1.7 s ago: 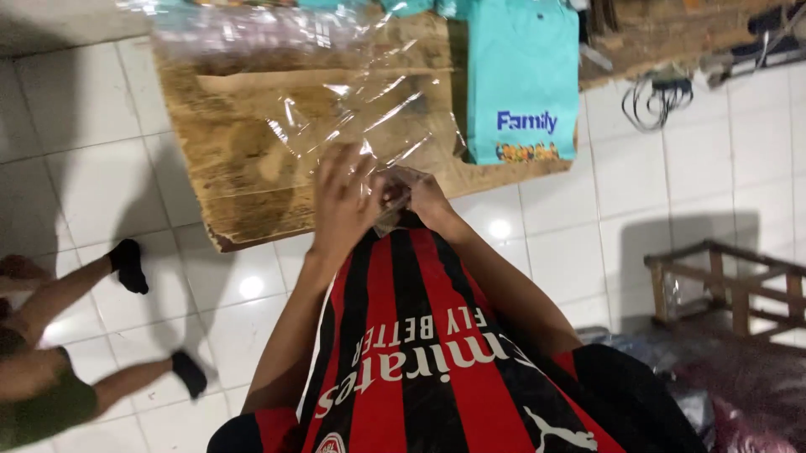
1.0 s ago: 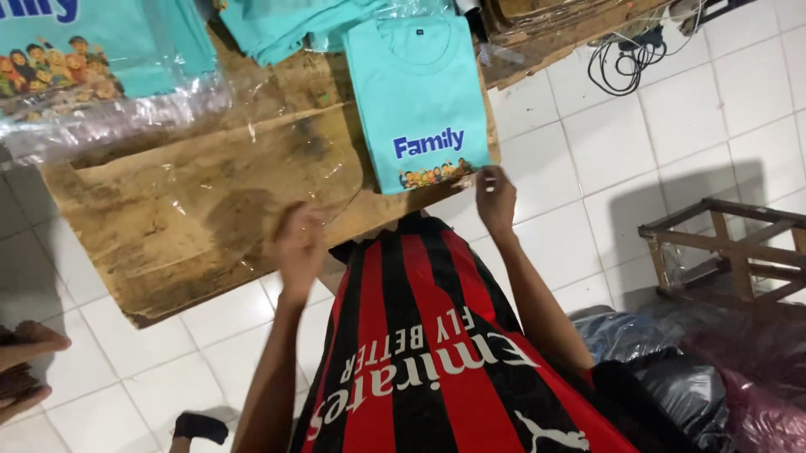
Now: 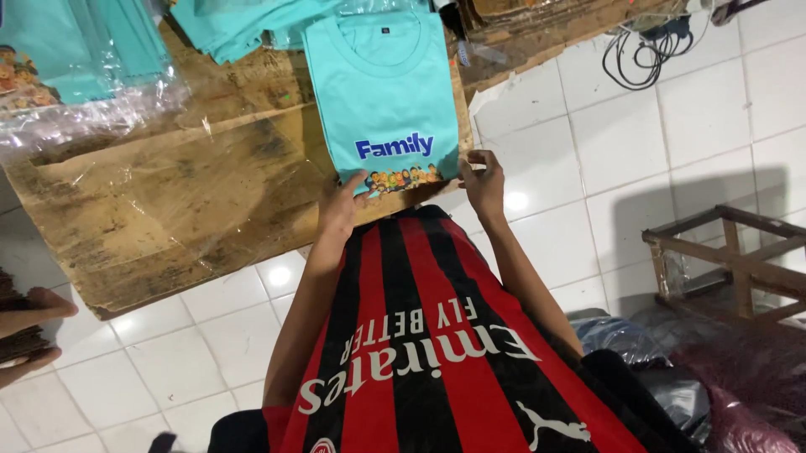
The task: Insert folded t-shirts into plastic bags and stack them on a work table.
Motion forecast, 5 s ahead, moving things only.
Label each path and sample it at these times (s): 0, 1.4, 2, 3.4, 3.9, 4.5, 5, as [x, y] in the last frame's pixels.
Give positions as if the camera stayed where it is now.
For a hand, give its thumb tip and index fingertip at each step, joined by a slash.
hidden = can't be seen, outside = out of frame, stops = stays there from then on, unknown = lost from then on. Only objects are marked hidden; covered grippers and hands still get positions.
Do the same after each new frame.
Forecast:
folded turquoise printed t-shirt: [384, 107] [384, 131] [384, 136] [399, 113] [405, 147] [315, 219] [334, 213]
clear plastic bag: [246, 174] [246, 174] [246, 174] [236, 182] [246, 181] [231, 161] [217, 165]
left hand: [367, 166]/[345, 166] [354, 156]/[346, 162] [358, 158]/[351, 165] [290, 225]/[287, 208] [273, 220]/[272, 219] [258, 190]/[260, 188] [249, 189]/[253, 187]
right hand: [460, 160]/[467, 154] [429, 143]/[436, 135] [417, 148]/[426, 123] [418, 127]/[420, 96] [425, 160]/[414, 127] [362, 216]/[332, 207] [373, 212]/[347, 197]

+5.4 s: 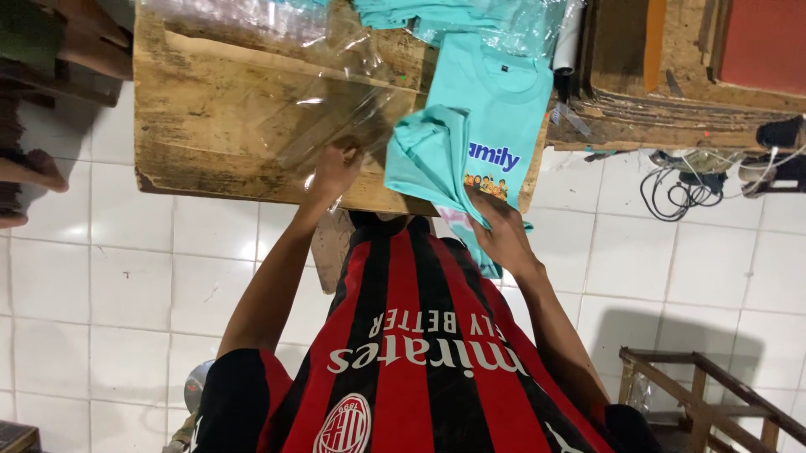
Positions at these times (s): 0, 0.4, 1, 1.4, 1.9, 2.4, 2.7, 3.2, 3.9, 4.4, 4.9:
folded turquoise printed t-shirt: [443, 182] [401, 186] [405, 172] [397, 169] [387, 170] [392, 168] [374, 158] [359, 146] [338, 136] [318, 129] [328, 145]
clear plastic bag: [338, 111] [333, 106] [357, 104] [361, 115] [357, 129] [368, 132] [357, 143] [333, 141] [333, 143] [322, 135] [333, 150]
left hand: [365, 151]/[367, 146] [354, 133]/[353, 131] [375, 150]/[379, 150] [383, 190]/[374, 170] [350, 156]/[348, 163] [399, 173]/[387, 175] [394, 196]/[382, 189] [365, 217]/[361, 194] [307, 186]/[314, 186] [300, 183]/[293, 178] [319, 199]/[308, 186]
right hand: [467, 210]/[456, 186] [431, 202]/[414, 180] [425, 193]/[409, 166] [421, 188]/[405, 162] [412, 186]/[397, 162] [406, 197]/[400, 173] [381, 171]/[407, 154] [366, 175]/[368, 149] [347, 159]/[355, 133] [327, 157]/[353, 120] [298, 178]/[291, 151]

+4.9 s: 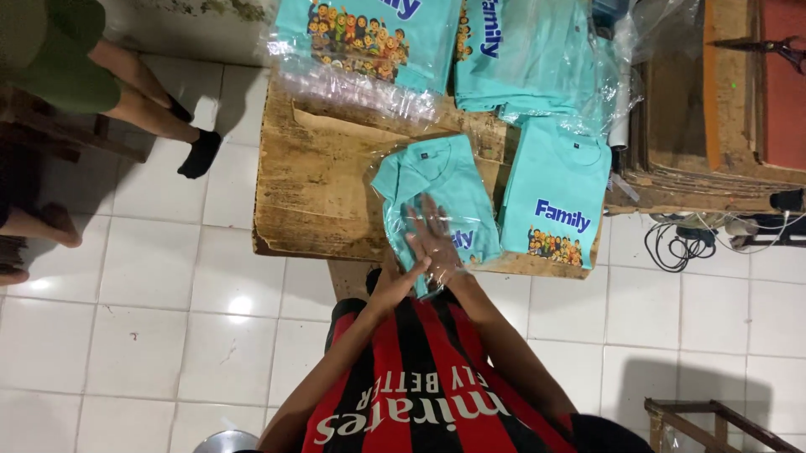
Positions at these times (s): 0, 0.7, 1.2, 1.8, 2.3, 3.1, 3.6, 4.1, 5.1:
folded turquoise printed t-shirt: [436, 208] [437, 211] [433, 208] [431, 211] [421, 213] [431, 194] [429, 219] [431, 217] [459, 217]
clear plastic bag: [436, 211] [437, 211] [433, 208] [432, 213] [421, 216] [429, 197] [429, 221] [430, 220] [459, 221]
left hand: [438, 257]/[407, 244] [440, 278]/[446, 257] [459, 273]/[453, 256] [390, 256]/[385, 241] [391, 238]/[380, 232] [442, 271]/[442, 264] [382, 228]/[363, 201] [371, 226]/[363, 205] [409, 251]/[379, 224]
right hand: [402, 237]/[400, 212] [379, 201]/[372, 174] [383, 206]/[371, 182] [409, 231]/[396, 212] [411, 231]/[414, 204] [384, 202]/[377, 177] [388, 221]/[393, 192] [471, 281]/[477, 261] [515, 209]/[529, 166]

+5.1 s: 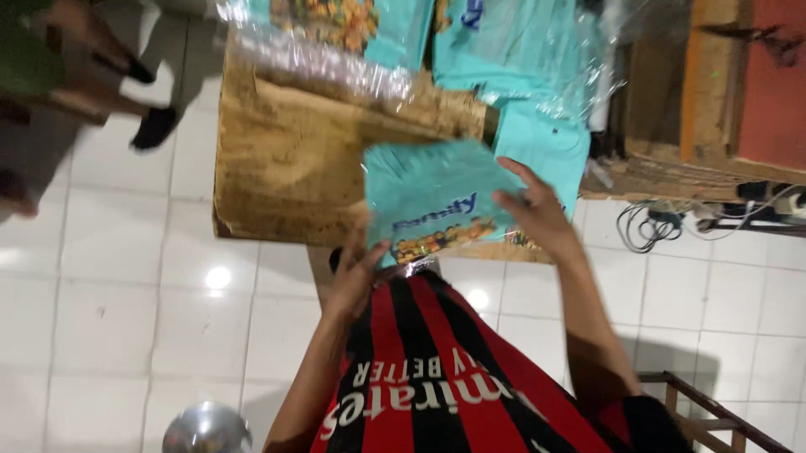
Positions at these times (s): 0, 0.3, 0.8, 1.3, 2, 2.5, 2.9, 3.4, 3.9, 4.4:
folded turquoise printed t-shirt: [438, 201] [408, 176] [397, 188] [397, 171] [418, 173] [428, 173] [434, 170] [430, 170] [427, 176] [410, 178]
clear plastic bag: [438, 205] [401, 178] [392, 188] [391, 175] [417, 178] [427, 178] [434, 174] [429, 175] [425, 181] [409, 183]
left hand: [386, 234]/[356, 206] [351, 229]/[387, 231] [324, 237]/[329, 218] [335, 183]/[332, 167] [399, 226]/[400, 195] [442, 221]/[442, 219] [441, 235]/[445, 228] [407, 188]/[411, 166] [394, 193]/[404, 168] [371, 224]/[352, 220]
right hand: [494, 194]/[510, 151] [404, 95]/[412, 82] [439, 227]/[465, 221] [444, 238]/[438, 223] [478, 230]/[487, 216] [424, 227]/[427, 203] [435, 133]/[460, 121] [425, 148]/[456, 135] [404, 238]/[417, 217] [455, 225]/[466, 225]

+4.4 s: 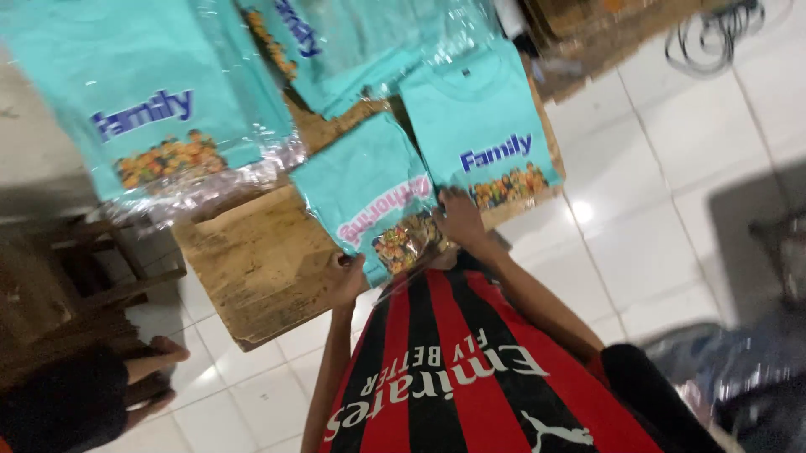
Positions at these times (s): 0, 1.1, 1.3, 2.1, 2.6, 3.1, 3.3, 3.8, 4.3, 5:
folded turquoise printed t-shirt: [370, 195] outside outside [100, 91] [147, 88] [131, 92] stops
clear plastic bag: [373, 200] outside outside [106, 100] [152, 98] [135, 102] stops
left hand: [362, 257]/[347, 261] outside outside [84, 138]/[25, 111] [116, 83]/[71, 44] [129, 92]/[84, 49] [146, 176]/[106, 152] [415, 232]/[412, 228] [426, 202]/[420, 195] [413, 217]/[412, 209]
right hand: [430, 214]/[442, 207] outside [51, 51]/outside [195, 94]/[189, 56] [123, 23]/outside [154, 17]/outside [308, 88]/[307, 54] [560, 172]/[569, 159] [499, 178]/[525, 156] [325, 35]/[337, 40]

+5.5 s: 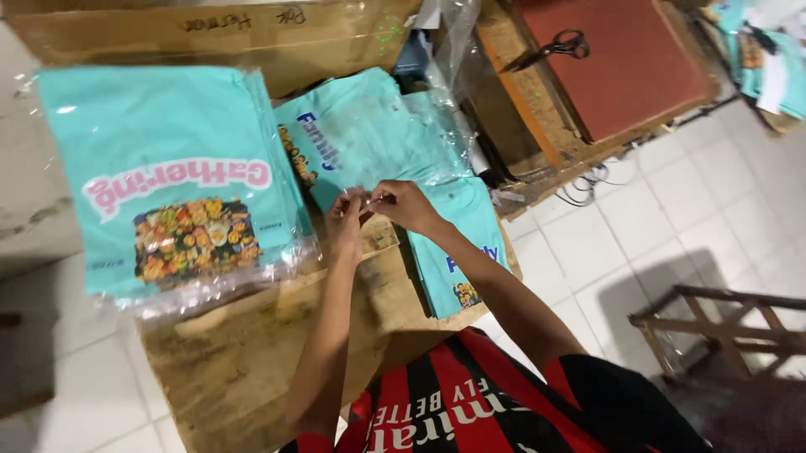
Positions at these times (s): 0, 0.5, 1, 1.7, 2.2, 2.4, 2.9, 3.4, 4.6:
clear plastic bag: [378, 157] [378, 157] [377, 123] [421, 116] [588, 107] [538, 139] [433, 286] [420, 308] [399, 268]
left hand: [362, 191]/[365, 198] [376, 186]/[366, 199] [354, 158]/[356, 164] [351, 153]/[343, 144] [314, 139]/[283, 141] [369, 187]/[330, 173] [411, 272]/[405, 261] [381, 304]/[376, 299] [424, 351]/[431, 348]
right hand: [371, 203]/[376, 201] [380, 187]/[381, 183] [424, 125]/[422, 128] [506, 55]/[496, 61] [642, 125]/[648, 142] [570, 175]/[562, 175] [485, 284]/[477, 287] [451, 266]/[444, 268] [441, 309]/[434, 302]

